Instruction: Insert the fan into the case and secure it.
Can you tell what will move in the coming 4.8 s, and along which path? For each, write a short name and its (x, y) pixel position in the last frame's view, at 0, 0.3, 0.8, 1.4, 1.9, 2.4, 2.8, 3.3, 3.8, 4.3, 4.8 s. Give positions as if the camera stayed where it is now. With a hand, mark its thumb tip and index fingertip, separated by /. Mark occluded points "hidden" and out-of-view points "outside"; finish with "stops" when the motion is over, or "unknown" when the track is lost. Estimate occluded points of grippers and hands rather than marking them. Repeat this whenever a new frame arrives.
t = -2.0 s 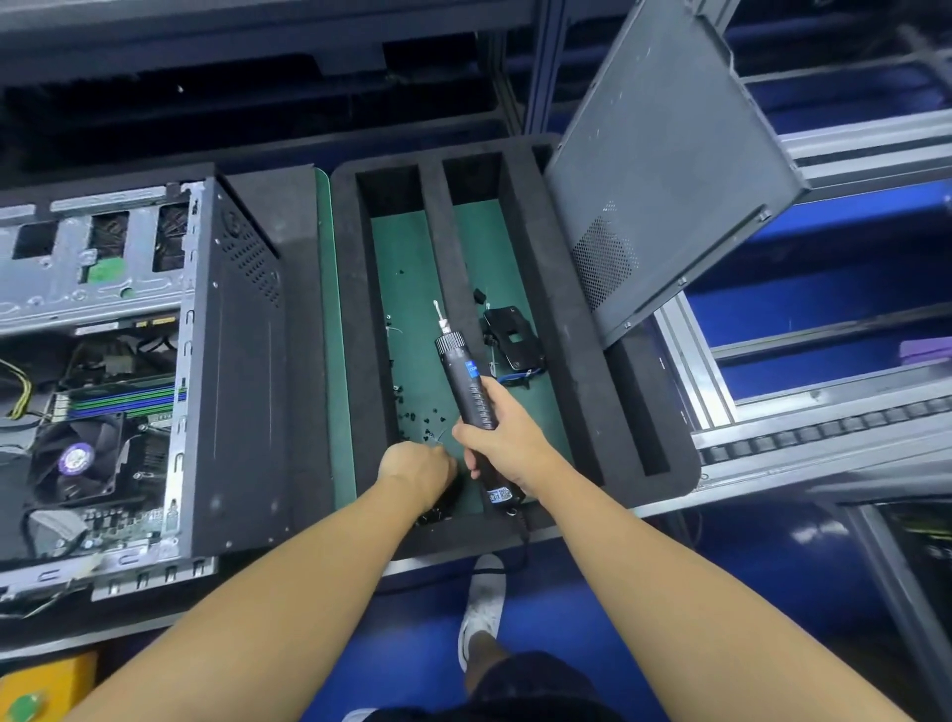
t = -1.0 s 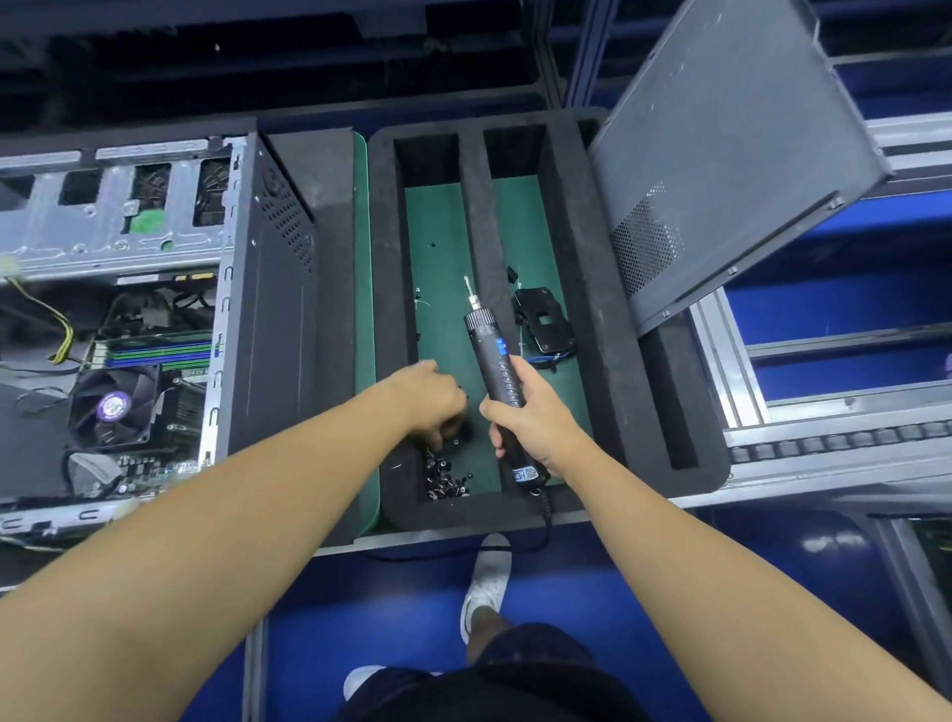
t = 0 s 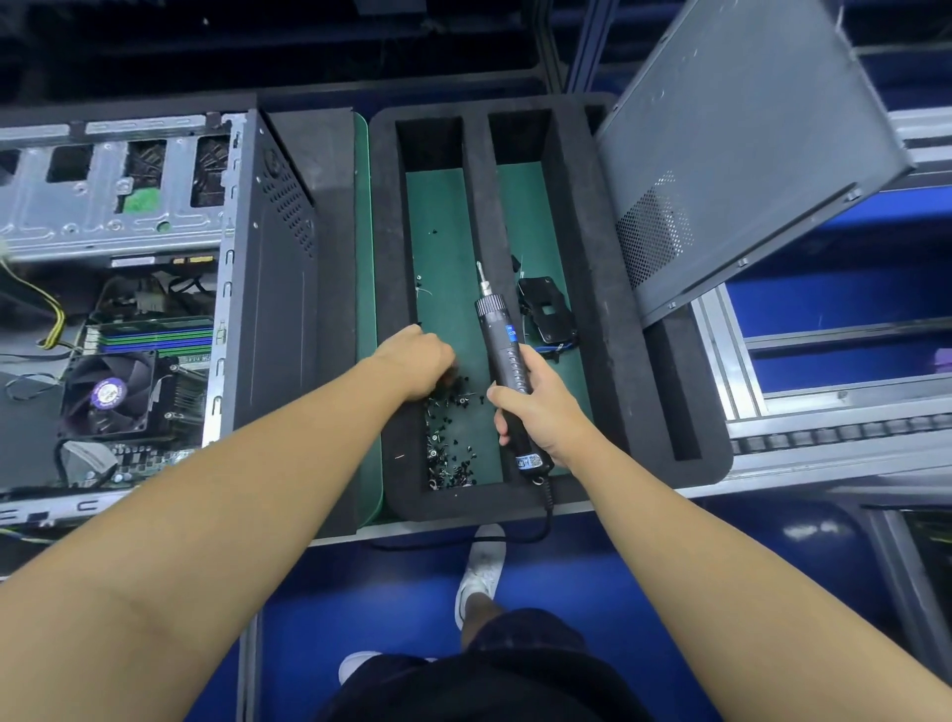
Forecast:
black electric screwdriver: (510, 374) (510, 375) (509, 375) (514, 372) (506, 375) (500, 392) (377, 485) outside outside outside outside
left hand: (428, 373)/(445, 373) (437, 402)/(431, 392) (444, 418)/(449, 408) (472, 375)/(474, 391) (438, 356)/(453, 369) (432, 341)/(433, 333) (303, 322)/(313, 342) outside outside outside outside
right hand: (486, 393)/(486, 360) (486, 393)/(488, 361) (486, 393)/(487, 359) (488, 388)/(494, 354) (484, 391)/(486, 357) (475, 410)/(479, 370) (351, 518)/(349, 449) outside outside outside outside

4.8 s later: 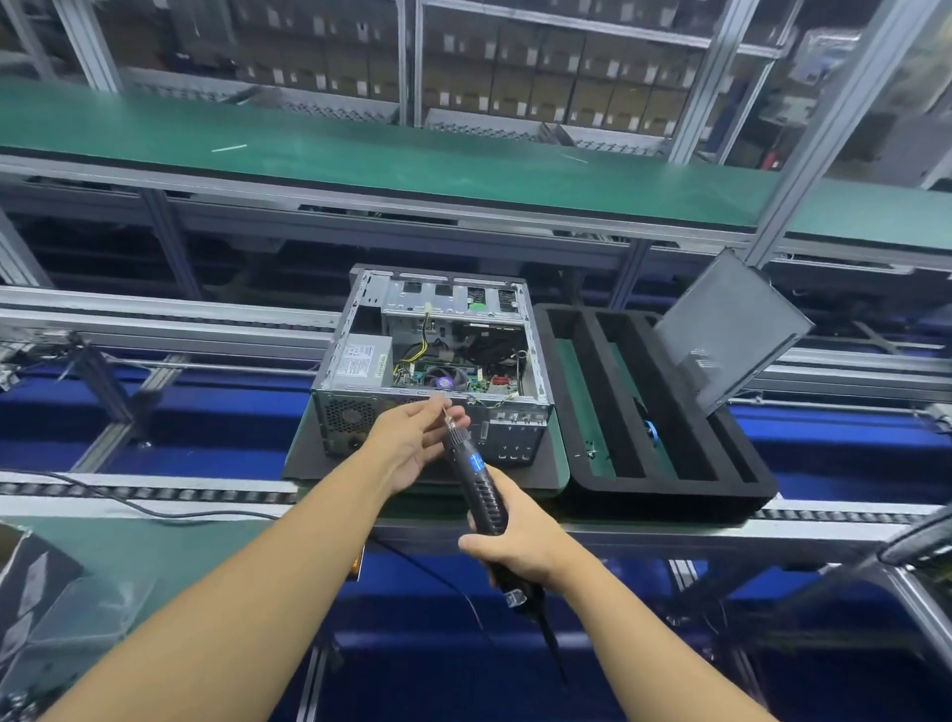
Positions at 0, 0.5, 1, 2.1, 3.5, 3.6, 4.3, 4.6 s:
black electric screwdriver: (485, 505) (472, 513) (466, 504) (456, 495) (462, 497) (462, 497) (457, 511) (463, 520)
left hand: (442, 400)/(454, 409) (444, 417)/(444, 376) (442, 405)/(442, 385) (444, 408)/(442, 383) (455, 405)/(457, 413) (456, 406)/(458, 413) (455, 422)/(456, 426) (455, 427)/(457, 432)
right hand: (458, 541)/(461, 466) (442, 540)/(469, 464) (436, 524)/(464, 453) (423, 513)/(449, 451) (428, 518)/(456, 447) (429, 518)/(455, 447) (425, 530)/(450, 459) (431, 542)/(456, 470)

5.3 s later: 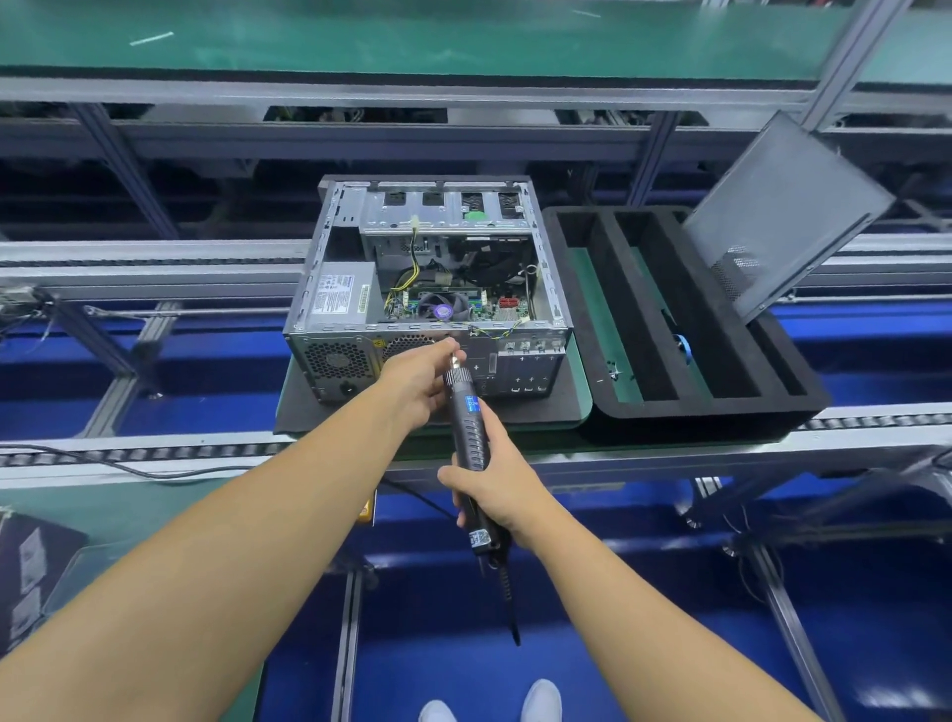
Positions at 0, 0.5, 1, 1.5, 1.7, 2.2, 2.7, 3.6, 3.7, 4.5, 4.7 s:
black electric screwdriver: (472, 450) (466, 447) (458, 446) (457, 443) (457, 441) (459, 435) (486, 438) (688, 347) (702, 342) (676, 353) (677, 356)
left hand: (458, 342)/(459, 348) (455, 341)/(455, 345) (418, 331)/(447, 305) (424, 338)/(453, 313) (423, 338)/(454, 313) (424, 337)/(453, 313) (446, 336)/(452, 313) (632, 309)/(645, 310) (625, 321)/(640, 326) (600, 371)/(598, 376) (604, 385)/(602, 388)
right hand: (437, 476)/(461, 393) (428, 471)/(451, 394) (419, 459)/(446, 397) (418, 455)/(445, 396) (420, 454)/(446, 393) (419, 450)/(442, 392) (450, 459)/(471, 390) (659, 364)/(667, 346) (676, 353)/(677, 338) (667, 354)/(659, 344) (669, 358)/(663, 346)

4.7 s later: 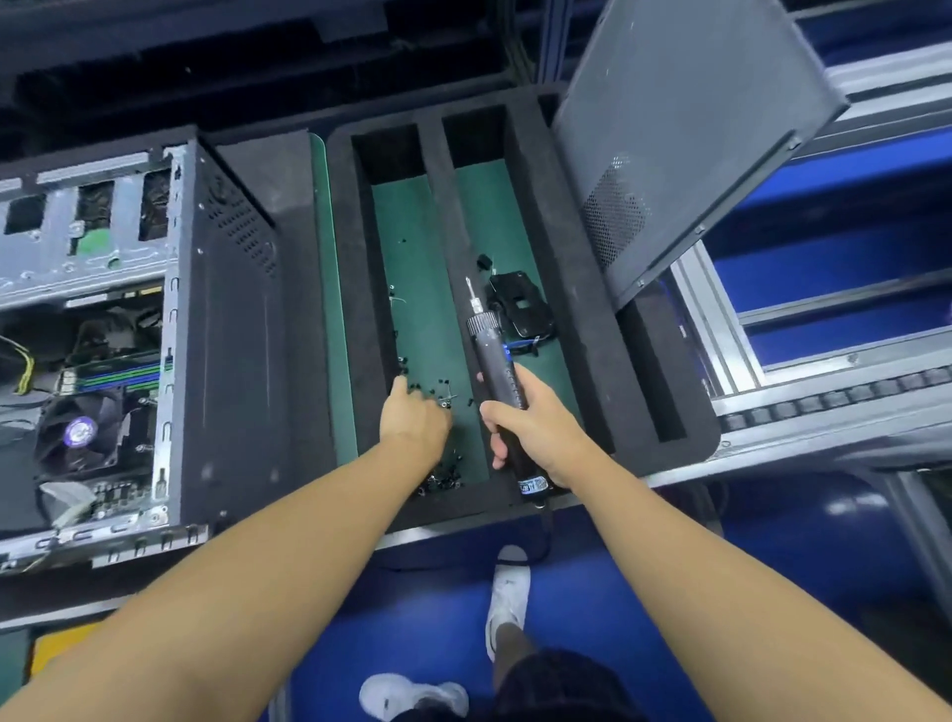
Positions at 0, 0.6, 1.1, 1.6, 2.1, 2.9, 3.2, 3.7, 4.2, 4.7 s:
black electric screwdriver: (504, 393) (501, 396) (503, 396) (492, 412) (434, 462) outside outside outside outside outside
left hand: (423, 430)/(429, 425) (424, 442)/(429, 437) (460, 393)/(462, 372) (401, 339)/(407, 336) (336, 325)/(362, 315) outside outside outside outside outside
right hand: (483, 410)/(494, 369) (479, 410)/(475, 384) (479, 409)/(473, 380) (470, 430)/(474, 391) (409, 503)/(408, 455) outside outside outside outside outside

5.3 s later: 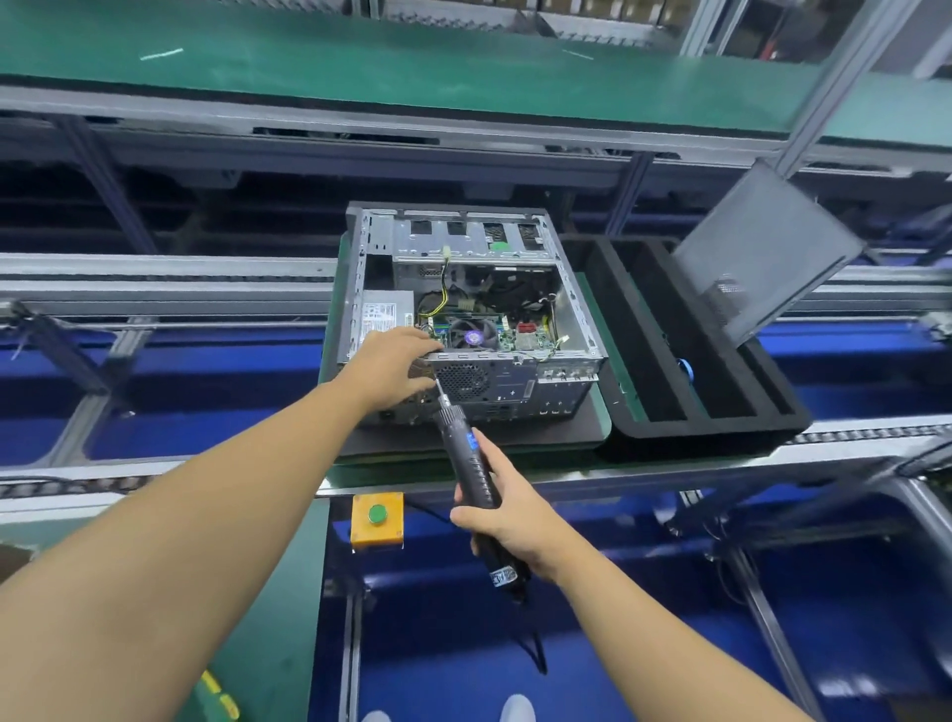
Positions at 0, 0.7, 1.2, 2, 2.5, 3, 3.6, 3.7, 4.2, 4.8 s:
black electric screwdriver: (476, 482) (465, 475) (449, 472) (445, 469) (443, 469) (448, 468) (479, 464) (482, 462) (507, 446) (485, 401)
left hand: (435, 379)/(441, 340) (427, 368)/(440, 339) (424, 371)/(437, 340) (426, 372)/(435, 348) (426, 370)/(433, 349) (428, 366)/(436, 345) (430, 365)/(436, 347) (431, 365)/(438, 348) (399, 367)/(409, 331) (463, 375)/(464, 373)
right hand: (449, 515)/(466, 427) (433, 503)/(456, 422) (410, 487)/(439, 422) (407, 484)/(434, 420) (406, 485)/(431, 420) (410, 481)/(431, 419) (444, 479)/(460, 413) (447, 482)/(460, 413) (479, 473)/(481, 397) (469, 423)/(468, 398)

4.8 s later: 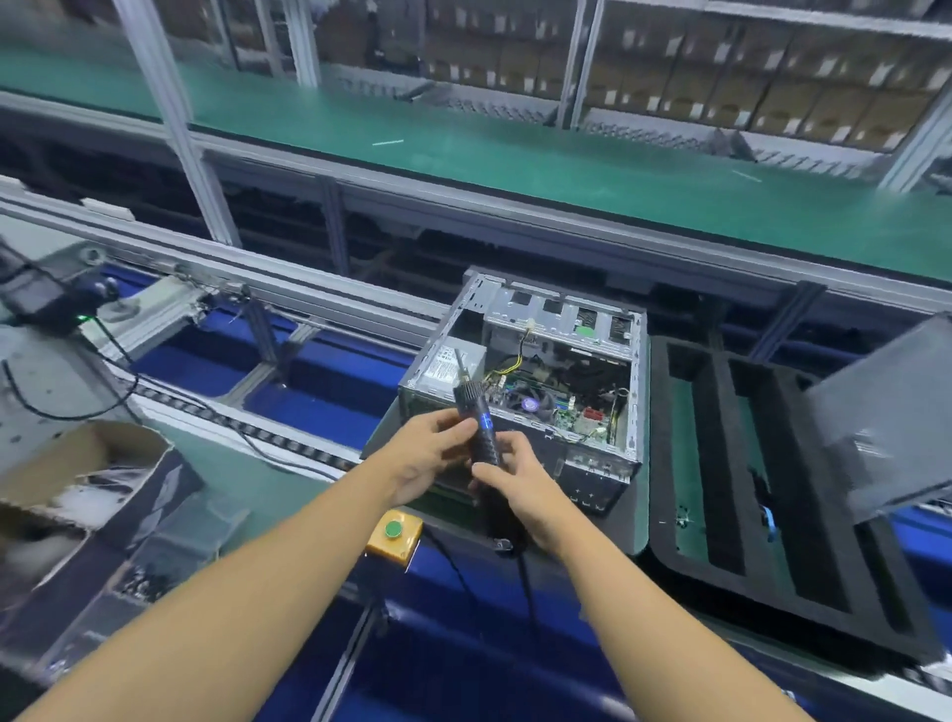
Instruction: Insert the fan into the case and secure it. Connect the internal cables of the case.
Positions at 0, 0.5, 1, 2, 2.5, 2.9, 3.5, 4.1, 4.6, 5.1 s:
black electric screwdriver: (488, 454) (332, 485) (275, 506) (268, 491) (268, 491) (268, 491) hidden hidden hidden hidden
thin multicolored fan cable: hidden hidden hidden hidden hidden (560, 428) (548, 433) (554, 412) (550, 440) (537, 437)
left hand: (477, 424)/(486, 425) (328, 439)/(330, 443) (281, 493)/(287, 484) (309, 420)/(330, 422) (517, 357)/(531, 350) (546, 386)/(544, 401) (547, 404)/(545, 421) (551, 413)/(537, 418) (554, 412)/(537, 428) (541, 401)/(536, 411)
right hand: (472, 470)/(482, 448) (319, 499)/(328, 492) (260, 517)/(277, 522) (323, 430)/(326, 432) (520, 368)/(518, 363) (567, 431)/(565, 418) (561, 435)/(562, 431) (558, 389)/(574, 417) (568, 443)/(572, 452) (563, 445)/(554, 448)

